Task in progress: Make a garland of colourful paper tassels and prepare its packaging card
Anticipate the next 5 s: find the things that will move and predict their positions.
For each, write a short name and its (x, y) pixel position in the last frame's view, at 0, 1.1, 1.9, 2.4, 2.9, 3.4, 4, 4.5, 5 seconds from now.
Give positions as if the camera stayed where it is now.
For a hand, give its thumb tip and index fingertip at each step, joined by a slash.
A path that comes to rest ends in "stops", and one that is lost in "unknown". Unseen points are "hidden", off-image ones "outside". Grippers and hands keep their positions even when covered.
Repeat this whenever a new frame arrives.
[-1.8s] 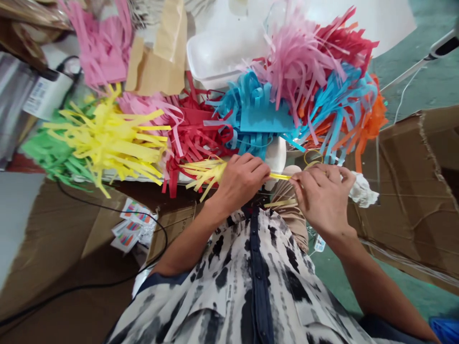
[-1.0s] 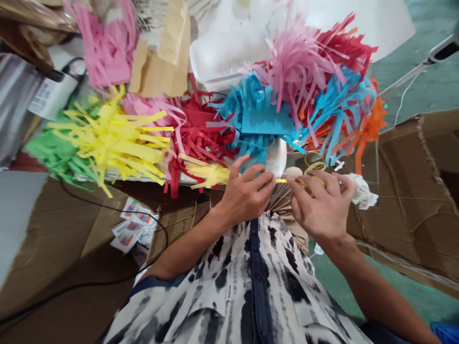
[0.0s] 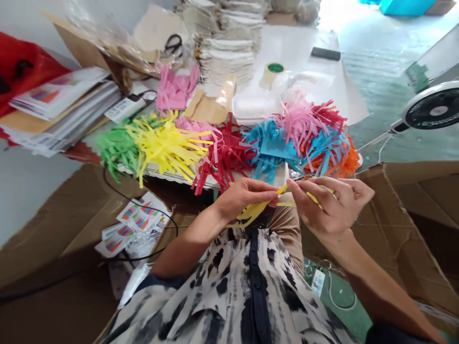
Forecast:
yellow paper tassel: (276, 194) (231, 178) (217, 183) (226, 182) (232, 188) (236, 190) (236, 191) (238, 185) (237, 190)
left hand: (283, 195)/(281, 199) (242, 164)/(238, 165) (223, 160)/(225, 166) (243, 172)/(243, 175) (251, 180)/(251, 180) (256, 184)/(255, 183) (255, 184)/(256, 182) (257, 189)/(260, 186) (260, 187)/(256, 186)
right hand: (294, 186)/(289, 187) (253, 108)/(253, 109) (247, 101)/(250, 101) (246, 170)/(247, 168) (251, 175)/(251, 177) (255, 179)/(256, 180) (254, 184)/(256, 179) (258, 185)/(259, 183) (258, 184)/(259, 182)

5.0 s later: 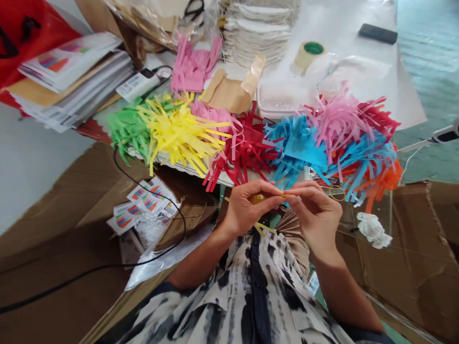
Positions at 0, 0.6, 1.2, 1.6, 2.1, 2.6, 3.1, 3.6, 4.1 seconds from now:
yellow paper tassel: (258, 199) (263, 199) (275, 200) (284, 191) (338, 95) (313, 108) stops
left hand: (289, 201)/(282, 197) (292, 202)/(284, 197) (294, 202)/(290, 209) (291, 197)/(285, 202) (248, 172)/(250, 176) (156, 154)/(151, 144) (160, 150)/(160, 144) (155, 144)/(158, 142) (131, 133)/(140, 134)
right hand: (285, 196)/(286, 194) (287, 196)/(288, 195) (308, 187)/(306, 192) (308, 175)/(301, 176) (323, 134)/(314, 118) (198, 129)/(202, 133) (170, 143)/(167, 147) (174, 140)/(173, 143) (155, 127)/(150, 122)

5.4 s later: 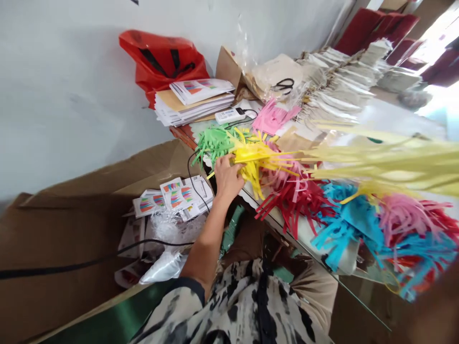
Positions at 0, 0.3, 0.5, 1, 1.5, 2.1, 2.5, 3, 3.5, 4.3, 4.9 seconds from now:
yellow paper tassel: hidden hidden (451, 319) outside (365, 276) (361, 280) (375, 282) (368, 275) (362, 275) (356, 269) (368, 277)
left hand: (236, 174)/(244, 168) (317, 210)/(332, 203) outside outside/(408, 335) (334, 227)/(338, 221) (344, 285)/(360, 279) (345, 281)/(357, 280) (331, 253)/(322, 249) (348, 280)/(348, 281) (348, 253)/(335, 249) (365, 288)/(371, 286)

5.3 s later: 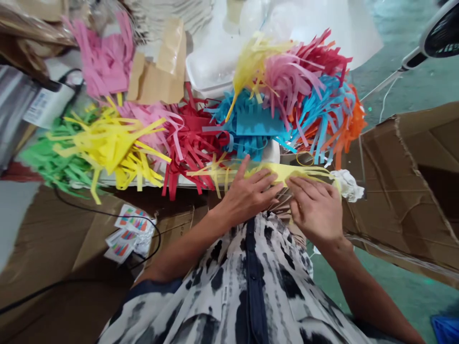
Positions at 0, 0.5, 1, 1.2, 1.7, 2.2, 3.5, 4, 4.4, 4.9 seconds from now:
yellow paper tassel: (282, 173) (271, 174) (280, 174) (282, 174) (280, 177) (276, 178) (286, 180) (280, 177) (275, 174) (275, 175)
left hand: (276, 197)/(283, 188) (255, 178)/(251, 178) (275, 185)/(274, 180) (275, 183)/(276, 178) (272, 184)/(275, 179) (260, 175)/(254, 177) (262, 181)/(270, 181) (272, 179)/(266, 178) (260, 169)/(253, 170) (245, 172)/(255, 175)
right hand: (294, 196)/(287, 184) (291, 190)/(289, 183) (293, 188)/(289, 185) (295, 188)/(292, 185) (290, 190)/(287, 185) (297, 184)/(299, 187) (308, 196)/(299, 187) (291, 181)/(292, 180) (294, 175)/(299, 180) (309, 190)/(296, 182)

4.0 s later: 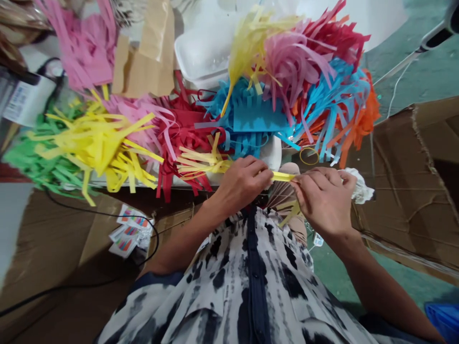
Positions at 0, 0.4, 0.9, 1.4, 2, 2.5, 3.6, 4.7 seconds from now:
yellow paper tassel: (281, 177) (275, 174) (276, 175) (287, 175) (279, 173) (283, 173) (256, 248) (186, 197)
left hand: (272, 179)/(266, 178) (259, 168)/(252, 170) (243, 173)/(254, 175) (276, 175)/(274, 175) (268, 167)/(261, 168) (264, 176)/(274, 173) (278, 234)/(277, 220) (189, 171)/(188, 170)
right hand: (293, 181)/(295, 180) (296, 176)/(301, 180) (312, 191)/(299, 182) (302, 184)/(301, 183) (297, 169)/(300, 174) (297, 177)/(288, 171) (287, 208)/(277, 210) (185, 70)/(191, 78)

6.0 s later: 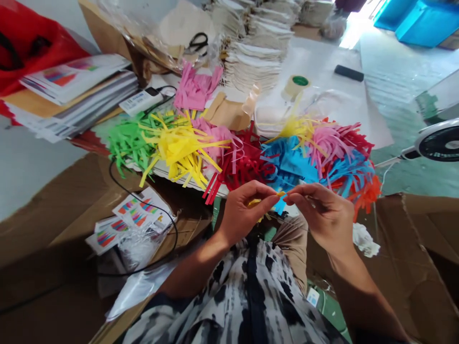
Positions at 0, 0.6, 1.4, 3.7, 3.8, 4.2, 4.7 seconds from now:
yellow paper tassel: (258, 203) (261, 210) (266, 209) (313, 129) stops
left hand: (281, 198)/(277, 199) (299, 217)/(295, 217) (297, 211)/(292, 213) (122, 130)/(136, 136) (110, 147)/(123, 147) (100, 136)/(103, 137) (103, 136)/(107, 135)
right hand: (288, 196)/(288, 196) (297, 213)/(299, 213) (304, 203)/(304, 207) unknown

